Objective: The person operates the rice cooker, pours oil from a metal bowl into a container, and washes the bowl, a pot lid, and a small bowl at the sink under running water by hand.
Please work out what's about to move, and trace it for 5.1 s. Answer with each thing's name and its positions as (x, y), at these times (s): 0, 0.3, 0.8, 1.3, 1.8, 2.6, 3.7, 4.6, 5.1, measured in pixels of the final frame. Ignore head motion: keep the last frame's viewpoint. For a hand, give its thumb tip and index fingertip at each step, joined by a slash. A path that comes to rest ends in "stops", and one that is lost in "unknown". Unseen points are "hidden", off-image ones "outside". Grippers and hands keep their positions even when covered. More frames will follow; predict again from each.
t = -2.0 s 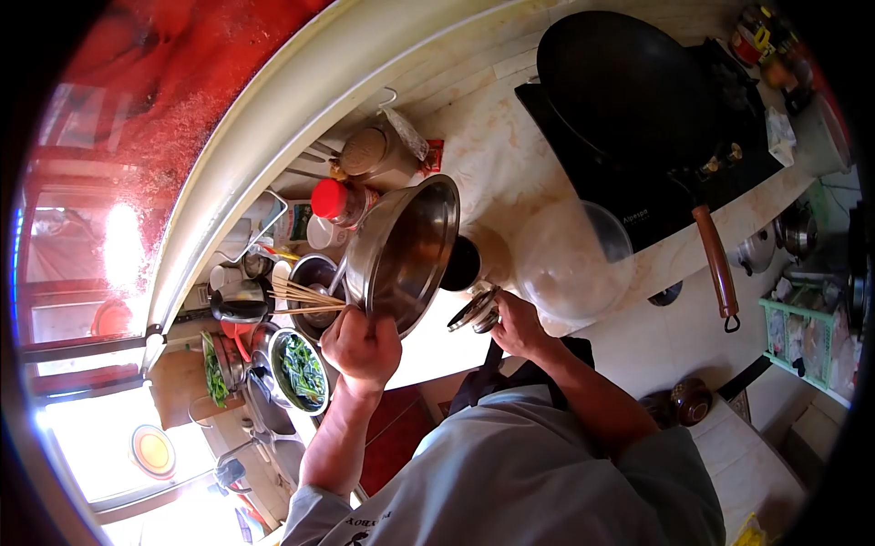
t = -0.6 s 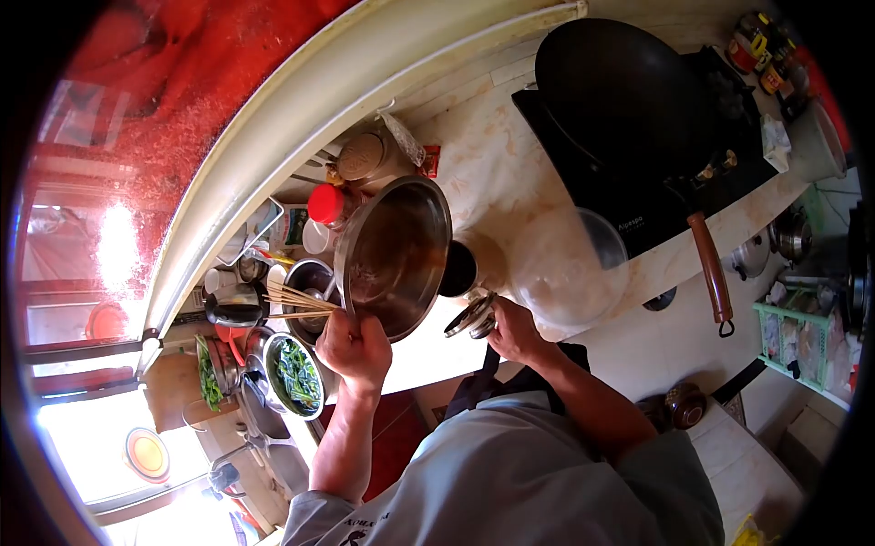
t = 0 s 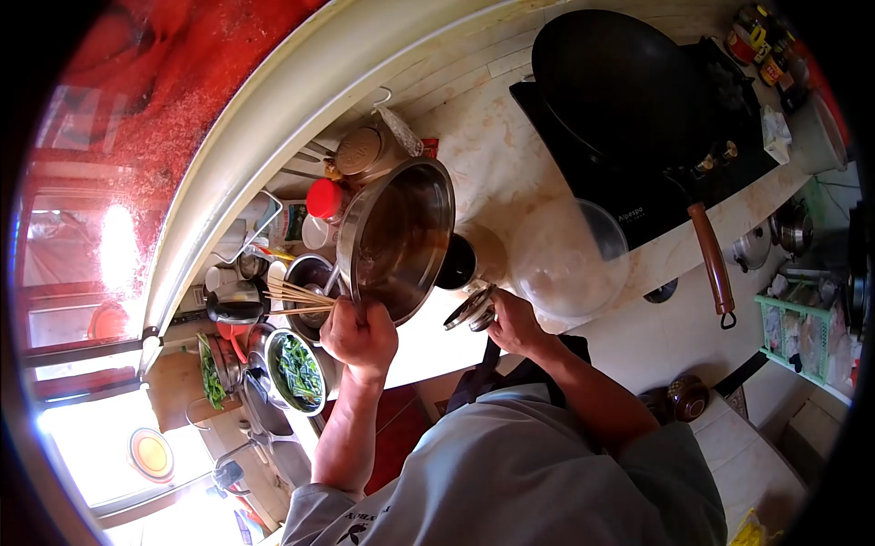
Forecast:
stainless steel bowl: (396, 242) (394, 241) (393, 246) (400, 235) (396, 235) (362, 288) (382, 352) (388, 345) (386, 314)
beige oil pot with hinged lid: (470, 258) (468, 259) (468, 258) (469, 260) (469, 260) (457, 258) (405, 284) (433, 176) (397, 176)
left hand: (358, 301)/(362, 317) (356, 305)/(361, 324) (359, 308)/(362, 330) (362, 299)/(367, 322) (358, 301)/(365, 320) (338, 343)/(327, 338) (375, 389)/(365, 377) (378, 386)/(369, 376) (376, 346)/(377, 350)
right hand: (479, 315)/(483, 294) (482, 316)/(484, 294) (482, 315)/(482, 294) (480, 315)/(485, 297) (481, 315)/(487, 298) (486, 317)/(483, 296) (481, 313)/(485, 303) (479, 168)/(481, 167) (565, 243)/(583, 219)

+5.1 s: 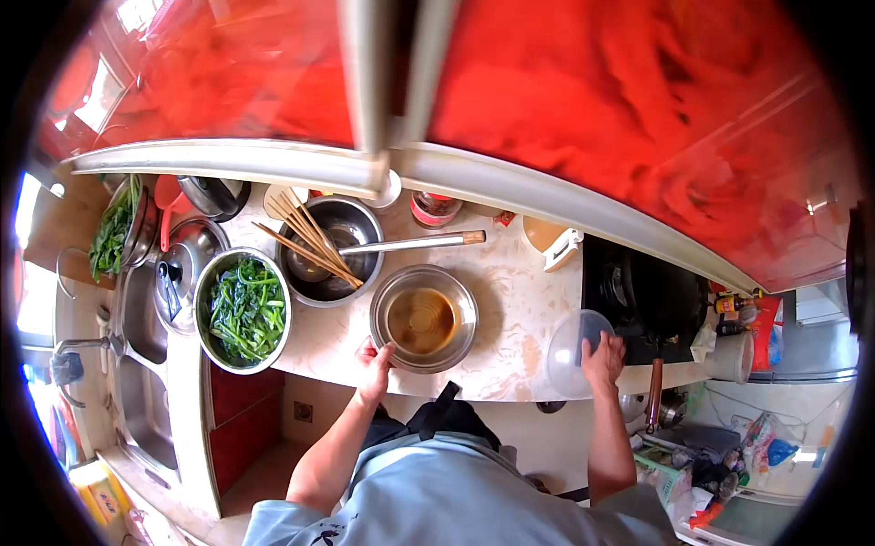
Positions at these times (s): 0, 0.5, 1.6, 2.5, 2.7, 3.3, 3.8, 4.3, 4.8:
stainless steel bowl: (424, 319) (422, 318) (137, 392) (123, 426) (132, 429) (134, 427) (134, 411) (129, 418) (131, 419)
translucent plastic lid: (581, 354) (571, 365) (169, 329) (133, 178) stops
chrome faucet handle: hidden hidden (109, 344) (109, 344) (109, 344) (107, 364) (114, 353) stops
left hand: (391, 343)/(389, 347) (400, 355)/(393, 358) (146, 429)/(142, 428) (132, 453)/(132, 455) (143, 454)/(142, 456) (147, 450)/(145, 451) (143, 435)/(142, 437) stops
right hand: (587, 343)/(603, 334) (589, 358)/(601, 360) (123, 334)/(126, 333) (98, 191)/(102, 183) (92, 343)/(92, 339) (105, 383)/(105, 379) (112, 379)/(108, 374) (122, 380)/(123, 372) (131, 382)/(135, 375)

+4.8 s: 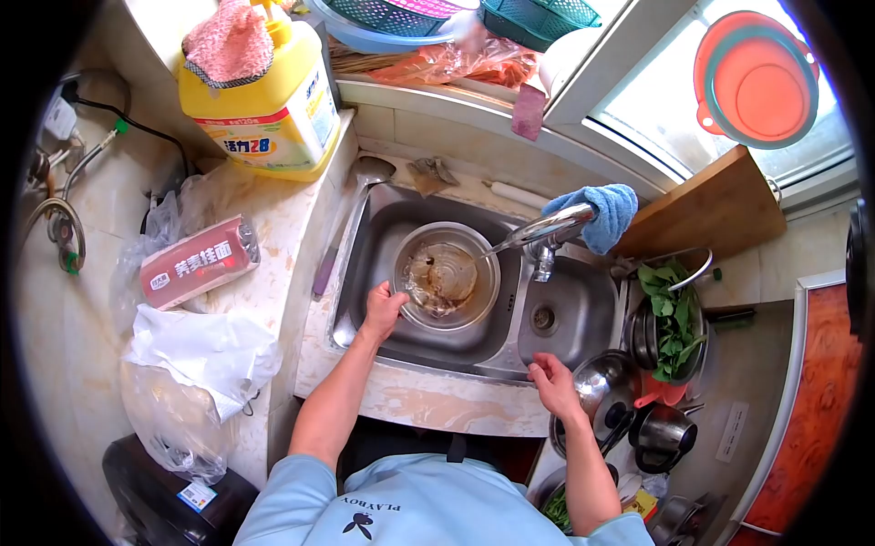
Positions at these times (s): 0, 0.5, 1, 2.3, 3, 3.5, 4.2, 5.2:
stainless steel bowl: (444, 276) (441, 267) (444, 271) (456, 269) (454, 287) (432, 268) (410, 267) (446, 262)
left hand: (407, 297)/(406, 292) (415, 296)/(409, 305) (414, 288)/(409, 298) (407, 276)/(405, 276) (393, 276)/(390, 272) (392, 281)/(387, 285) (399, 290)/(396, 294) (422, 296)/(420, 290)
right hand: (535, 366)/(535, 358) (533, 374)/(533, 366) (537, 377)/(537, 369) (496, 286)/(490, 288) (487, 311)/(482, 310) (491, 278)/(487, 277) (505, 326)/(501, 321) (496, 310)/(488, 315)

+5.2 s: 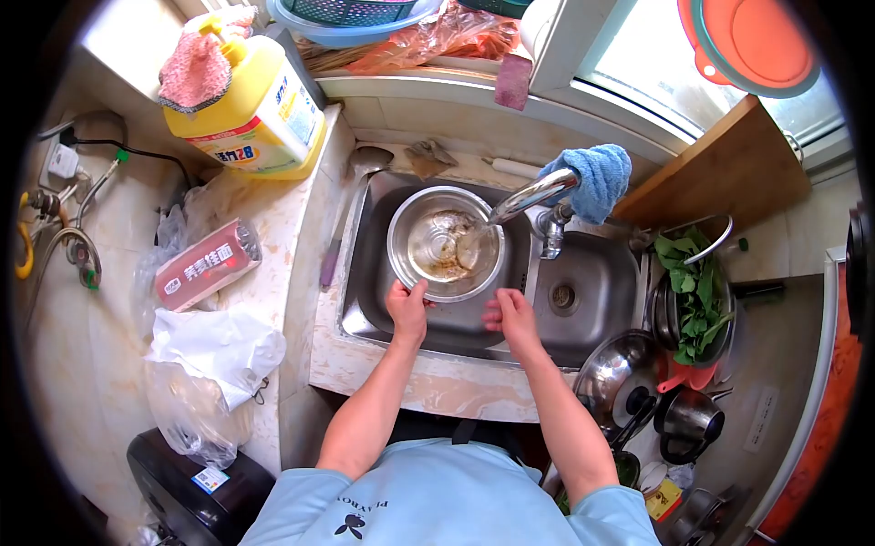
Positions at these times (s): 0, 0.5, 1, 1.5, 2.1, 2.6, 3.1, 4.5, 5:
stainless steel bowl: (446, 244) (464, 245) (451, 239) (459, 256) (465, 267) (471, 266) (442, 247) (456, 284) (443, 285)
left hand: (423, 281)/(421, 275) (405, 272)/(408, 270) (386, 339)/(380, 323) (382, 352)/(379, 339) (381, 357)/(380, 349) (377, 352)/(378, 345) (383, 335)/(385, 326) (423, 294)/(420, 301) (410, 302)/(408, 303)
right hand: (500, 292)/(493, 297) (502, 269)/(500, 261) (482, 271)/(484, 262) (489, 283)/(490, 275) (488, 277)/(492, 276) (502, 268)/(503, 263) (480, 273)/(481, 260) (194, 22)/(195, 47) (200, 31)/(206, 57)

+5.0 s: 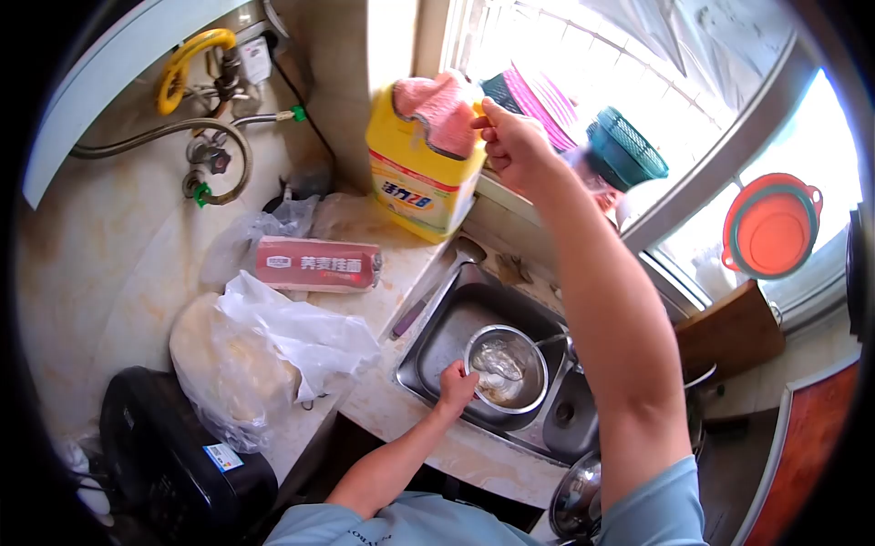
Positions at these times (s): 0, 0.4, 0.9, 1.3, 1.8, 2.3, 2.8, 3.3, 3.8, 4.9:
stainless steel bowl: (506, 369) (510, 365) (510, 360) (509, 372) (472, 381) (462, 394) (467, 382) (468, 376) (468, 367) (487, 345)
left hand: (475, 373)/(472, 373) (478, 371)/(476, 370) (470, 367)/(469, 364) (471, 373)/(474, 366) (438, 388)/(439, 380) (426, 397)/(430, 385) (434, 389)/(432, 391) (438, 383)/(442, 375) (438, 379)/(436, 382) (452, 352)/(448, 355)
right hand: (484, 101)/(479, 125) (546, 334)/(544, 351) (540, 334)/(529, 339) (486, 361)/(493, 355) (451, 402)/(448, 392) (451, 411)/(460, 383) (462, 376)/(467, 380) (464, 386)/(472, 371) (448, 389)/(458, 381) (456, 364)/(453, 363)

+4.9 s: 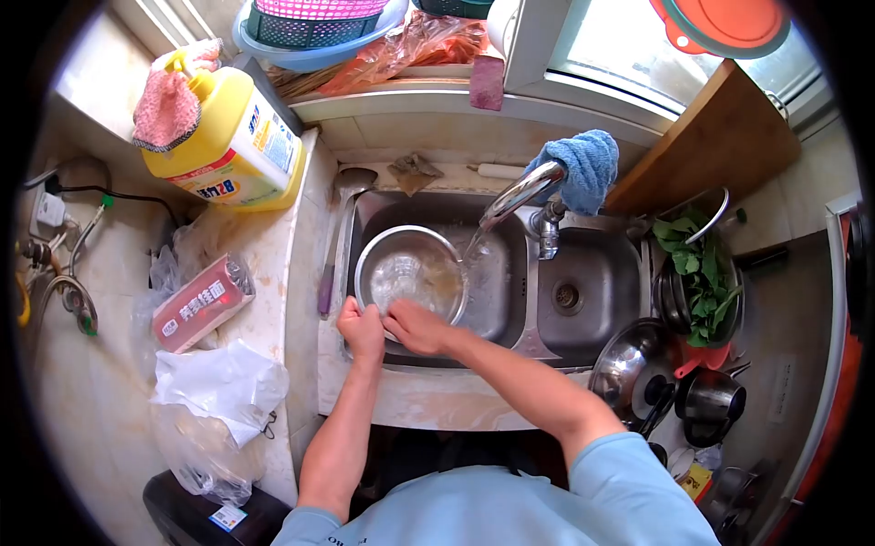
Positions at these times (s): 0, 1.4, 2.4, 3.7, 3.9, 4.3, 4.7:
stainless steel bowl: (410, 280) (448, 269) (471, 278) (392, 245) (381, 242) stops
left hand: (375, 308)/(367, 316) (436, 276)/(426, 249) (471, 284)/(464, 260) (361, 272)/(355, 236) (347, 279)/(341, 238) (346, 283)/(337, 242) (346, 278)/(334, 241)
right hand: (383, 320)/(386, 317) (478, 284)/(477, 274) (496, 286)/(504, 278) (440, 322)/(446, 293) (392, 321)/(386, 295) (440, 302)/(446, 271) (407, 285)/(404, 264)

